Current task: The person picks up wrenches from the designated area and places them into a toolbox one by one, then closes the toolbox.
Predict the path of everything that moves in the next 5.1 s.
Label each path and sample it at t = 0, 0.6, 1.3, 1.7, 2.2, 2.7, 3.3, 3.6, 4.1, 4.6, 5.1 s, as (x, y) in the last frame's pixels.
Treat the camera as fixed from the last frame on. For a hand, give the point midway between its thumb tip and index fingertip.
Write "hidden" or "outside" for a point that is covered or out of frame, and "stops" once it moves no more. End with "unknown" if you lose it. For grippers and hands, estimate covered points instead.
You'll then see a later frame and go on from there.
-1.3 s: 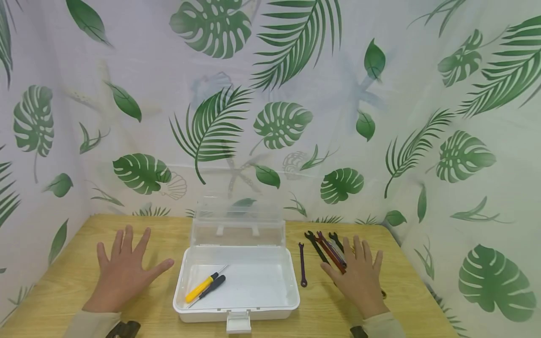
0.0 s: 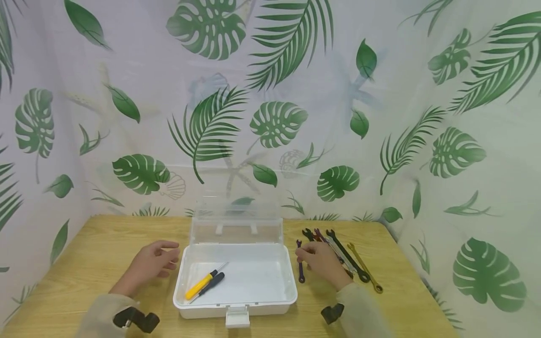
small purple wrench: (300, 263) (300, 263) (300, 263) (300, 263) (300, 263) (300, 263) (310, 259) (316, 260) stops
left hand: (195, 241) (203, 245) (211, 245) (210, 245) (207, 245) (199, 232) (208, 238) (208, 237) (202, 233) (211, 232) (212, 235)
right hand: (304, 247) (295, 248) (303, 249) (303, 251) (299, 251) (313, 252) (324, 267) (328, 271) stops

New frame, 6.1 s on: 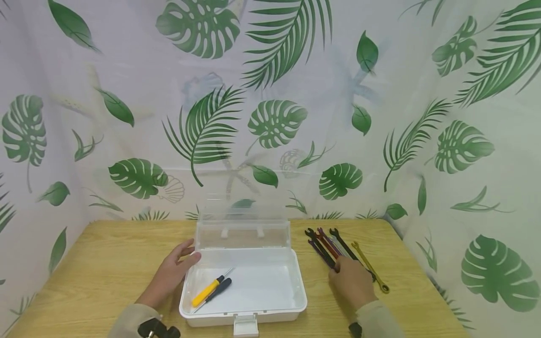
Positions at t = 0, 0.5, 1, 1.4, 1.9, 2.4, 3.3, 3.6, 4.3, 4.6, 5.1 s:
small purple wrench: (323, 257) (328, 258) (329, 259) (330, 259) (331, 251) (330, 245) (318, 236) (309, 235) (289, 238) (276, 239) (251, 246)
right hand: (338, 265) (342, 260) (343, 263) (344, 261) (346, 255) (346, 248) (339, 242) (333, 241) (315, 239) (302, 237) (279, 241)

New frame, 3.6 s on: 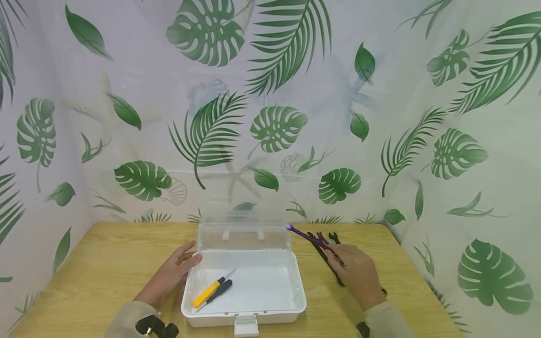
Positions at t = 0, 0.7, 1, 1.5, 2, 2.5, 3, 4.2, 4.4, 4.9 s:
small purple wrench: (309, 238) (289, 241) (276, 241) (252, 248) (236, 257) (233, 259) (234, 260) stops
right hand: (332, 243) (315, 241) (301, 239) (279, 243) (263, 246) (260, 249) (260, 248) (306, 245) (319, 248) (342, 270)

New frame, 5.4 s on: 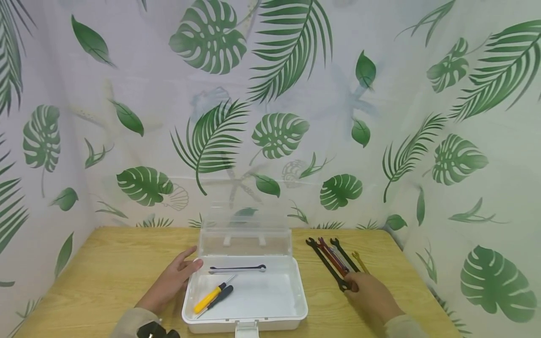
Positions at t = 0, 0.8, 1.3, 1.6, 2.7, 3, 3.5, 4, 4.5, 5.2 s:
large black wrench: (327, 263) (334, 270) (335, 270) (335, 270) (336, 257) (337, 258) (337, 258) (335, 255) (333, 253) (336, 251)
right hand: (345, 279) (342, 281) (344, 279) (343, 280) (343, 263) (349, 264) (346, 260) (345, 258) (346, 261) (350, 259)

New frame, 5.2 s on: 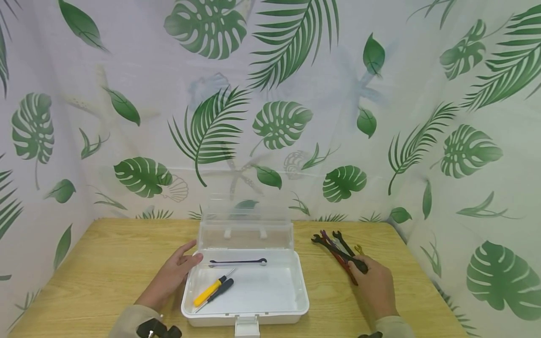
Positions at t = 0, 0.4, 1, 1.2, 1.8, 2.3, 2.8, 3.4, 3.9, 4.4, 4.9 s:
large black wrench: (338, 253) (339, 249) (340, 245) (341, 246) (341, 245) (338, 245) (331, 245) (317, 247) (310, 247) (300, 247) (288, 246)
right hand: (353, 253) (353, 250) (357, 248) (357, 249) (359, 249) (358, 249) (352, 249) (341, 249) (335, 247) (326, 245) (315, 244)

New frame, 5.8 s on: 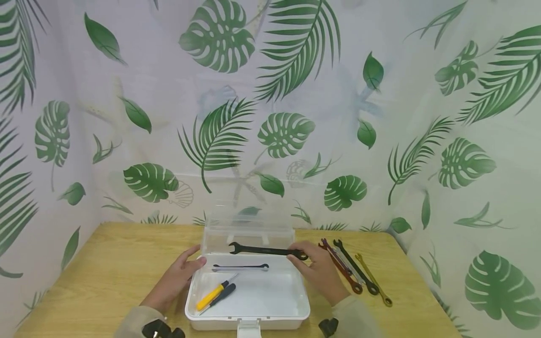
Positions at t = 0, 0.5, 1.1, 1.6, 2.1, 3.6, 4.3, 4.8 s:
large black wrench: (268, 251) (258, 252) (251, 254) stops
right hand: (295, 246) (285, 247) (279, 247) (278, 248) (279, 248) (358, 257) (386, 285) (385, 291)

